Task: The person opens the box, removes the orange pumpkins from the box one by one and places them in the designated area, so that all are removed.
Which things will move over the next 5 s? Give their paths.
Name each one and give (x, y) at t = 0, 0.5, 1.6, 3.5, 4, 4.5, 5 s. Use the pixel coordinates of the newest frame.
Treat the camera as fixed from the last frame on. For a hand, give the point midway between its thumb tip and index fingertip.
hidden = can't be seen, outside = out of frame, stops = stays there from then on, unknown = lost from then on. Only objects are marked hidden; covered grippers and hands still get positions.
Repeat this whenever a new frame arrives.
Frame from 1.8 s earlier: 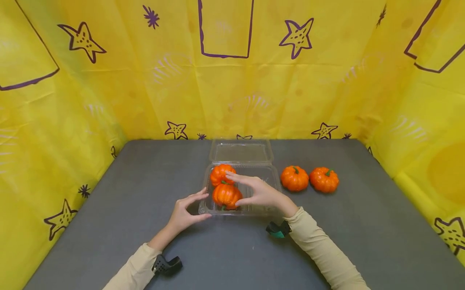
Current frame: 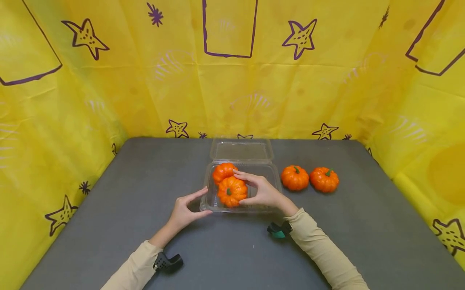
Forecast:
small orange pumpkin: (232, 192) (234, 191) (275, 191) (305, 201) (306, 202) (306, 200) (309, 199)
right hand: (235, 190) (237, 189) (278, 189) (306, 199) (307, 202) (307, 202) (300, 182)

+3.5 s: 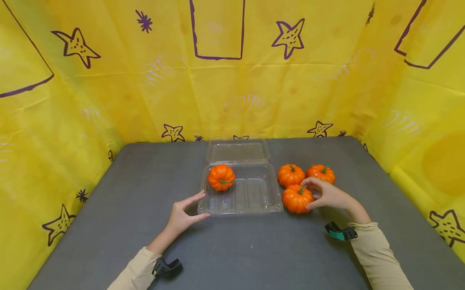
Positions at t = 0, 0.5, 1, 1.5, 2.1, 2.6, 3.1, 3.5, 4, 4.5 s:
right hand: (302, 197) (303, 200) (304, 200) (296, 180) (261, 162) (235, 152) (223, 169) (221, 177) (222, 180) (225, 174)

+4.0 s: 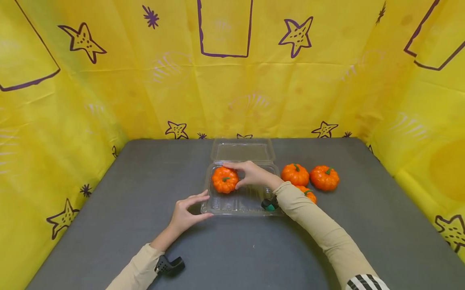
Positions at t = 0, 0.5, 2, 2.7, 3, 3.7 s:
small orange pumpkin: (225, 180) (227, 173) (282, 177) (326, 192) (342, 202) (340, 212)
right hand: (226, 178) (229, 173) (290, 177) (336, 194) (352, 205) (348, 214)

